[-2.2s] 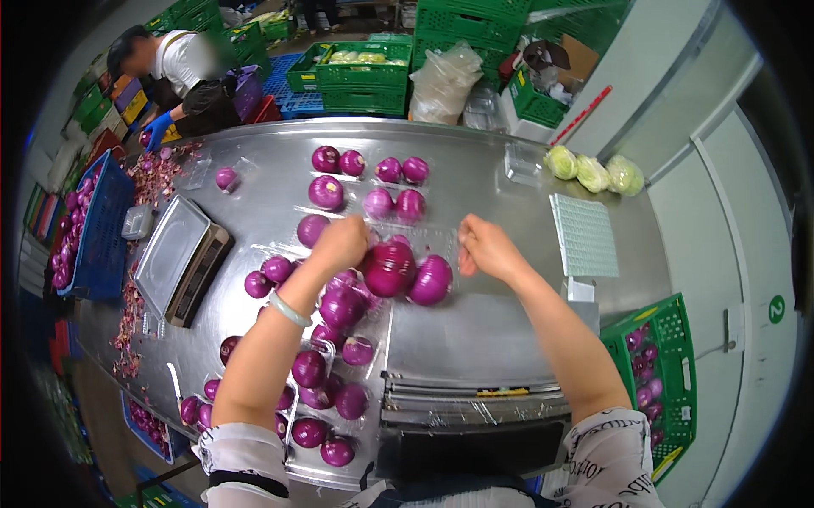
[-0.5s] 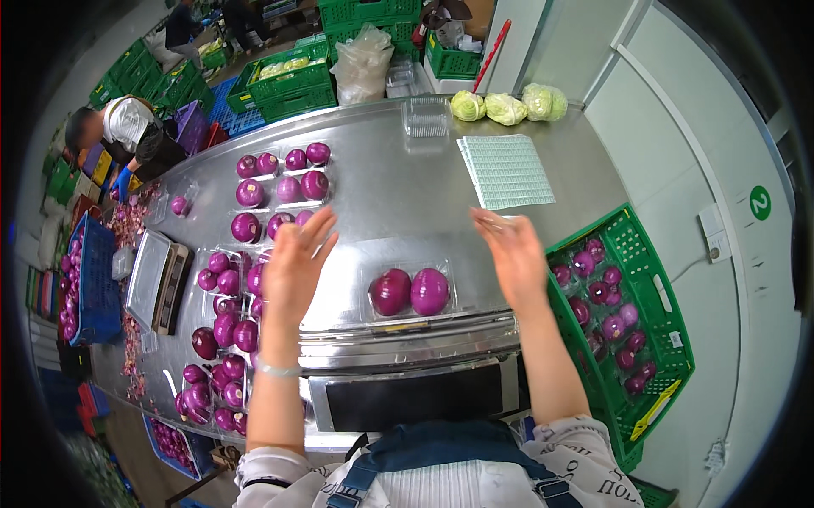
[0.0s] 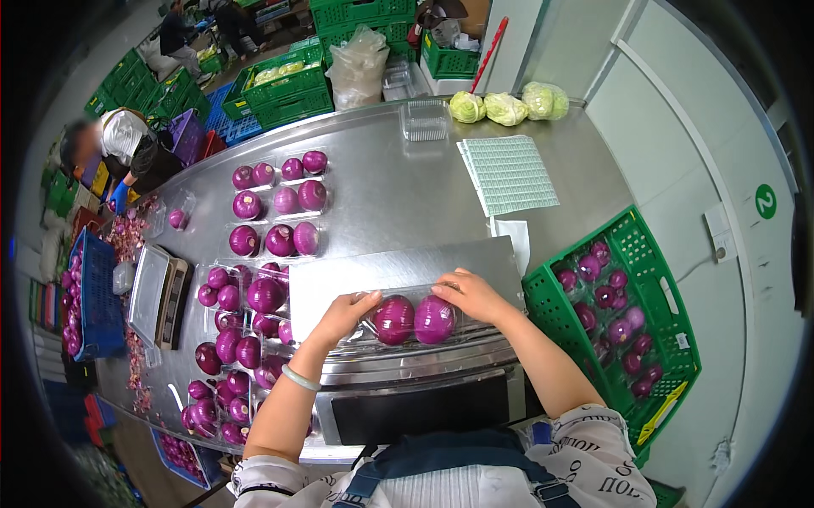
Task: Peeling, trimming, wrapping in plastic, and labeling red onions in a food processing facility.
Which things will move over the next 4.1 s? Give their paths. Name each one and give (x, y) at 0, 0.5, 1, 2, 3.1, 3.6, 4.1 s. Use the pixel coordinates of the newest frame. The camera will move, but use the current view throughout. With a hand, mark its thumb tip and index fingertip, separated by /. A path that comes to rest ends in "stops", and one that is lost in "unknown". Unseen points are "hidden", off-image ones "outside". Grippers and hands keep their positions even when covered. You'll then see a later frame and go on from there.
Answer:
clear tray of two red onions: (413, 320) (428, 420) (431, 412) (501, 502) (594, 381) hidden hidden
clear tray of two red onions: (238, 348) (238, 348) (238, 348) (238, 348) (238, 348) (238, 348) (255, 342)
left hand: (378, 291)/(374, 305) (386, 392)/(379, 407) (362, 406)/(353, 407) (522, 486)/(538, 471) (490, 400)/(495, 399) (307, 345)/(310, 336) (233, 321)/(241, 331)
right hand: (435, 285)/(440, 293) (453, 384)/(455, 387) (479, 391)/(483, 384) (514, 453)/(516, 443) (612, 374)/(600, 368) (629, 335)/(631, 326) (280, 353)/(289, 339)

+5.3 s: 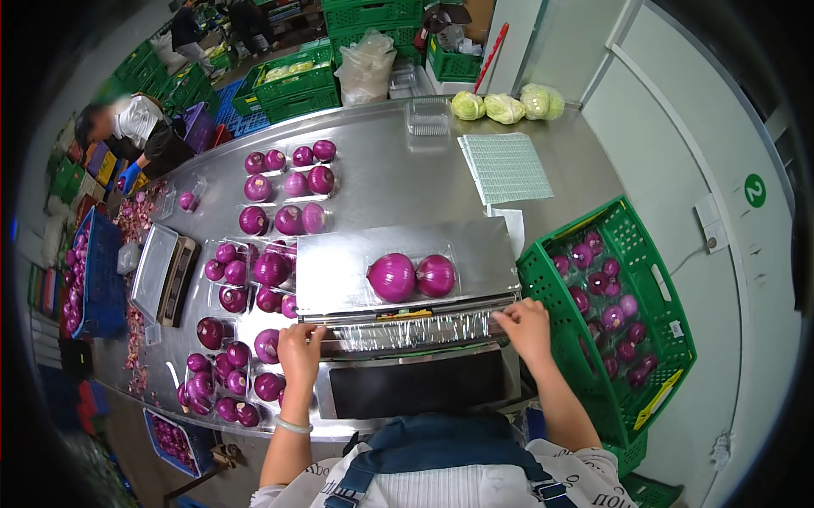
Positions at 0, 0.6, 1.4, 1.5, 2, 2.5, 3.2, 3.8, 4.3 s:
clear tray of two red onions: hidden hidden hidden hidden (611, 369) (611, 369) (611, 369) (611, 369) (583, 380)
clear tray of two red onions: (412, 277) (412, 277) (418, 320) (424, 360) (423, 391) (434, 414) (478, 489) (622, 399) (602, 401)
left hand: (328, 330)/(319, 329) (288, 214)/(300, 219) (372, 276)/(372, 313) (376, 315)/(377, 351) (366, 373)/(357, 374) (357, 372)/(355, 372) (519, 466)/(540, 457) (603, 362)/(617, 359) (570, 380)/(586, 388)
right hand: (498, 317)/(508, 315) (528, 224)/(521, 228) (451, 271)/(449, 304) (457, 316)/(459, 339) (468, 372)/(470, 362) (519, 404)/(522, 403) (475, 452)/(466, 437) (670, 389)/(651, 379) (635, 390)/(632, 393)

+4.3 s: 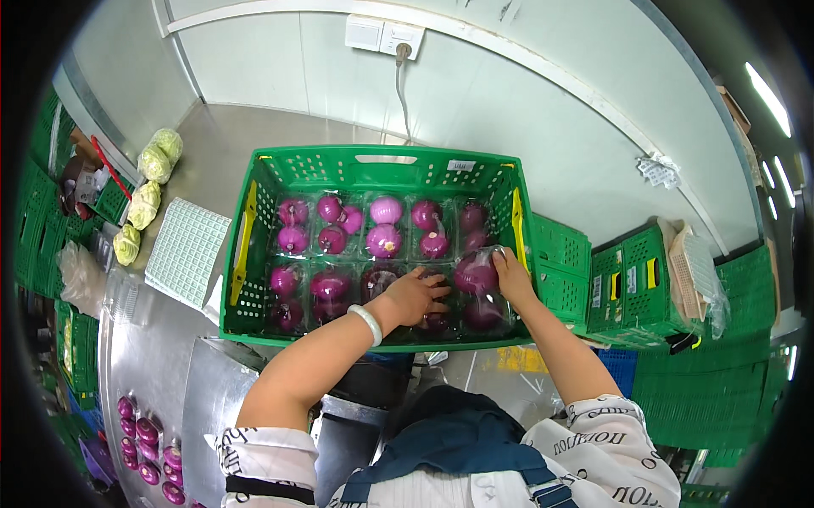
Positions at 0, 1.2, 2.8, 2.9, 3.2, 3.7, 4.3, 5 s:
strip of green and white labels: hidden (427, 345) (397, 461) (396, 461) (386, 469) (359, 450) (345, 427) (378, 390)
green and white product label: hidden hidden hidden hidden (453, 399) (347, 294) (285, 296) (286, 291)
left hand: (423, 327)/(448, 310) (374, 441)/(375, 435) (403, 470)/(398, 459) (401, 471)/(396, 459) (388, 477)/(382, 465) (367, 460)/(359, 450) (355, 435)/(350, 427) (386, 386)/(372, 384)
right hand: (495, 254)/(497, 253) (432, 348)/(432, 346) (405, 375)/(412, 366) (408, 375)/(414, 367) (458, 388)/(462, 377) (357, 282)/(336, 251) (291, 287)/(272, 288) (375, 376)/(367, 366)

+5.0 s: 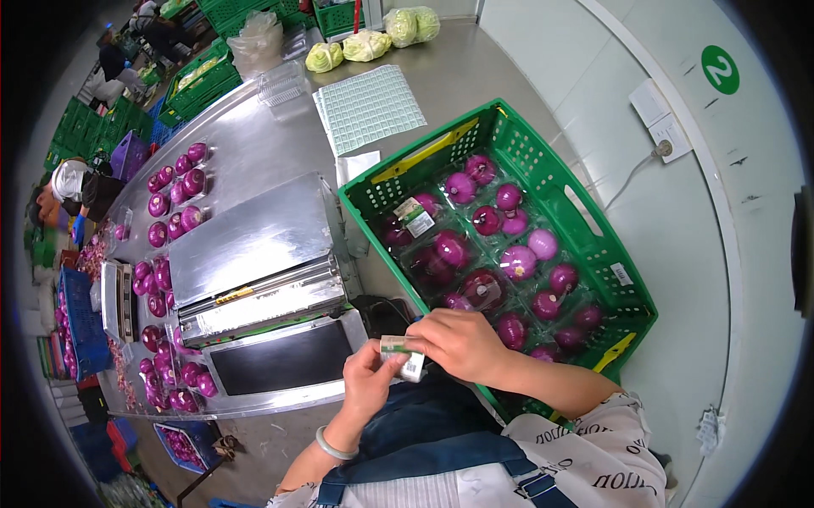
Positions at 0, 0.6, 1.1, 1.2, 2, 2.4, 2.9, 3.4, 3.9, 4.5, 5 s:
strip of green and white labels: (401, 357) (382, 362) (427, 373) (432, 384) (396, 358) (445, 381) (411, 354) (441, 361) (458, 387) (436, 358) (476, 386)
green and white product label: hidden hidden hidden hidden hidden hidden (507, 321) (504, 344) stops
left hand: (407, 359)/(399, 346) (390, 370)/(391, 361) (429, 369)/(424, 356) (428, 372)/(420, 363) (404, 374)/(404, 363) (443, 373)/(439, 361) (413, 375)/(418, 370) (440, 388)/(441, 379) (464, 374)/(453, 372) (431, 375)/(435, 370) (475, 384)/(471, 365)
right hand: (414, 349)/(418, 336) (445, 257)/(440, 238) (430, 363)/(431, 352) (440, 373)/(447, 366) (474, 304)/(464, 279) (460, 370)/(462, 357) (508, 323)/(514, 301) (490, 332)/(486, 319) (480, 373)/(488, 362) (528, 369)/(522, 358) (485, 383)/(497, 375)

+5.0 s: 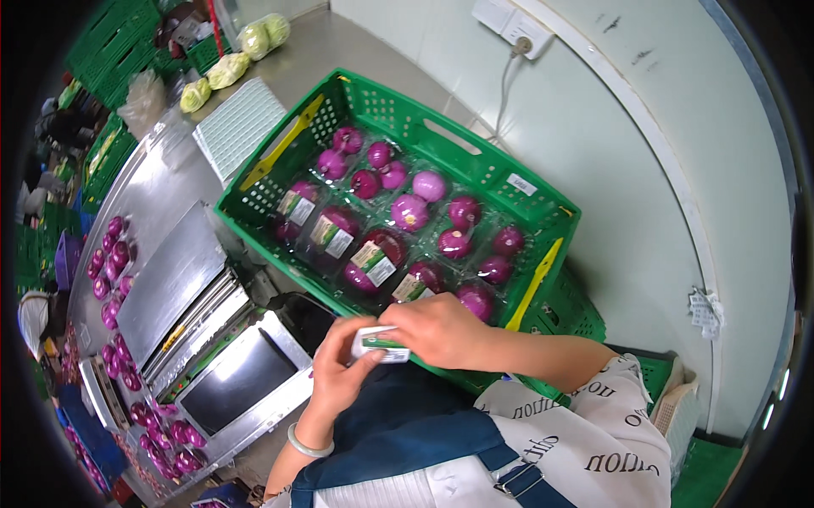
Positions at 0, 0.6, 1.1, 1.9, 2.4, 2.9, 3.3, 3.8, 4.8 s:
strip of green and white labels: (380, 344) (360, 320) (391, 319) (355, 329) (371, 320) (359, 339) (347, 322) (357, 315) (321, 312)
green and white product label: hidden hidden hidden (462, 204) (459, 215) (456, 226) stops
left hand: (381, 342)/(370, 325) (366, 343)/(369, 336) (395, 341)/(396, 334) (365, 346)/(369, 339) (381, 338)/(381, 329) (365, 331)/(360, 327) (358, 342)/(359, 334) (365, 328)/(355, 309) (333, 330)/(336, 325)
right hand: (385, 338)/(394, 325) (514, 262)/(502, 241) (449, 261)/(438, 232) (459, 209)/(453, 180) (420, 252)/(409, 236) (366, 310)/(369, 298) (426, 211)/(414, 189) (355, 293)/(356, 284) (389, 178)/(374, 167)

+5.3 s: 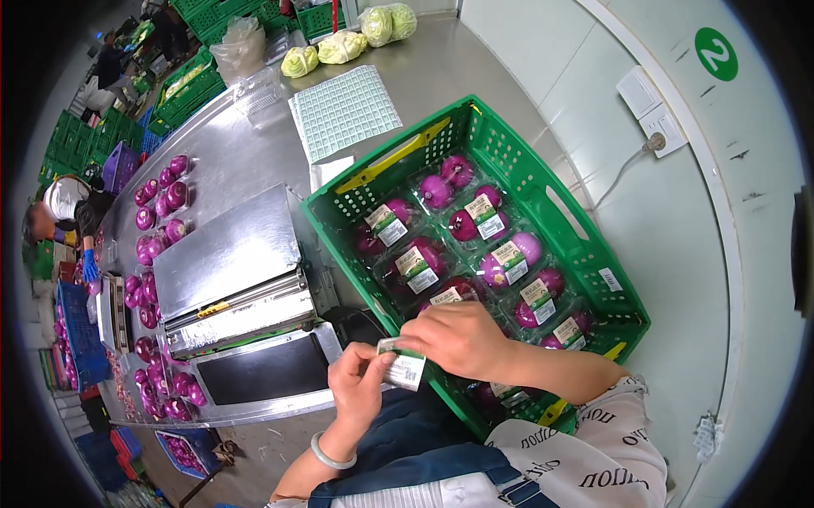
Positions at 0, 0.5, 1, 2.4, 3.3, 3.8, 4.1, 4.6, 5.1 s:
clear tray of two red onions: (506, 392) (506, 392) (506, 392) (510, 386) (504, 380) stops
strip of green and white labels: (402, 364) (385, 359) (384, 369) (377, 405) hidden hidden hidden hidden hidden
sheet of small green stickers: (346, 110) (346, 110) (346, 110) (346, 110) (346, 110) (346, 110) (335, 114) (311, 84) (303, 136)
green and white product label: (387, 225) (387, 225) (387, 225) (393, 221) (411, 216) stops
green and white product label: (417, 269) (417, 269) (417, 269) (420, 268) (432, 262) stops
green and white product label: (510, 394) (510, 394) (510, 394) (504, 391) (492, 385) stops
green and white product label: (570, 334) hidden hidden (565, 345) stops
green and white product label: (485, 216) (485, 216) (485, 216) (489, 219) (502, 224) stops
green and white product label: hidden (451, 176) (434, 187) (450, 183) (470, 183) stops
left hand: (390, 366)/(380, 350) (393, 383)/(396, 377) (389, 394)/(393, 383) (388, 278)/(356, 243) (310, 150)/(297, 156) (302, 155)/(289, 153) (314, 152)/(301, 150) (286, 115)/(290, 102) (293, 167)/(298, 163)
right hand: (405, 348)/(415, 336) (451, 182)/(446, 158) (401, 274)/(401, 265) (448, 406)/(463, 394) (436, 383)/(450, 375) (440, 384)/(452, 376) (441, 384)/(454, 375) (440, 379)/(453, 371) (446, 375)/(457, 364)

